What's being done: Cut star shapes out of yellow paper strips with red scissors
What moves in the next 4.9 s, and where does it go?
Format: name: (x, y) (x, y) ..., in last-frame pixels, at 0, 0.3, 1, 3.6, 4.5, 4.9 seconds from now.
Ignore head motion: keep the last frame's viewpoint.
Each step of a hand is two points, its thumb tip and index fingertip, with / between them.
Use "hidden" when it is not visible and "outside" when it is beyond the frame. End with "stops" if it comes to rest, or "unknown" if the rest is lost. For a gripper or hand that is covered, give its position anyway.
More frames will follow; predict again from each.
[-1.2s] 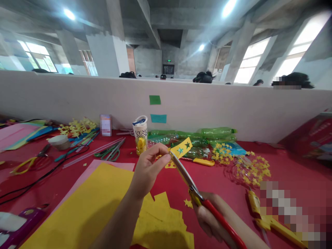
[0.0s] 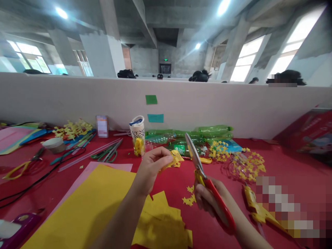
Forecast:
red-handled scissors: (202, 177) (218, 161) (233, 161) hidden (212, 162) (203, 164)
yellow paper strip with star cutouts: (175, 158) (208, 171) (226, 167) (175, 159) stops
plain yellow paper strip: hidden hidden hidden (154, 201) (179, 184) (178, 168)
left hand: (172, 156)/(170, 162) (199, 176)/(196, 181) (193, 192)/(187, 196) (166, 195)/(160, 198) (184, 165)/(188, 173) (188, 162)/(188, 171)
right hand: (193, 185)/(200, 200) (202, 171)/(208, 185) (217, 164)/(226, 177) unknown

